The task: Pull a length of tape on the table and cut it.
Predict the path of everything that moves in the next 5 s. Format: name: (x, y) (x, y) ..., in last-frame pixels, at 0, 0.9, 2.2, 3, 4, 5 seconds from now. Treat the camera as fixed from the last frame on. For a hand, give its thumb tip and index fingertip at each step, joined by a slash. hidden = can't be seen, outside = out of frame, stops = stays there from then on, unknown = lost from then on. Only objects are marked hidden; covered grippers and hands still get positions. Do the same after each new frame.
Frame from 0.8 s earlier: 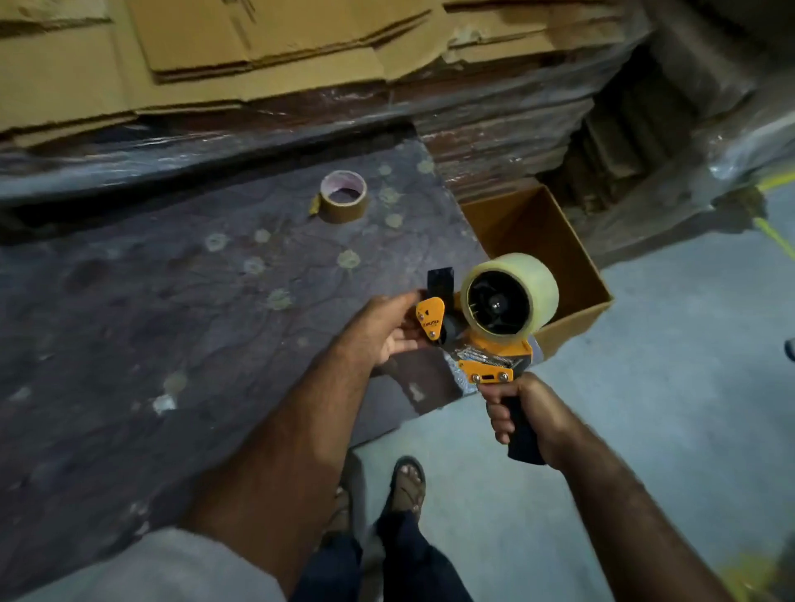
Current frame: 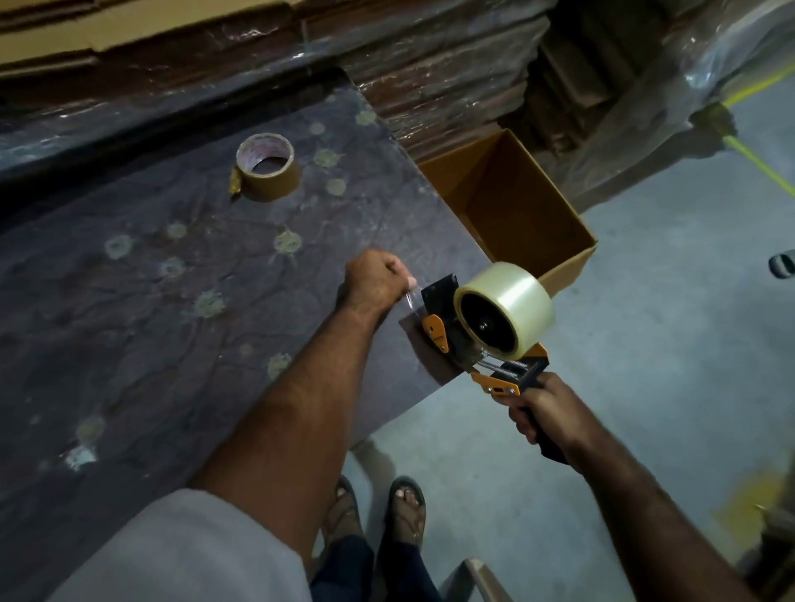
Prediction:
orange tape dispenser with clear tape roll: (484, 338) (500, 344) (542, 388) (574, 428) outside (289, 182)
strip of clear tape: (414, 302) (430, 311) (458, 327) (461, 317) stops
left hand: (414, 285)/(413, 284) (431, 294)/(435, 284) (484, 336)/(447, 280) (462, 318)/(443, 288) outside (27, 207)/(88, 231)
right hand: (497, 395)/(489, 391) (512, 394)/(518, 403) (530, 446)/(550, 452) (549, 491)/(590, 511) outside/(29, 445) (303, 264)/(340, 255)

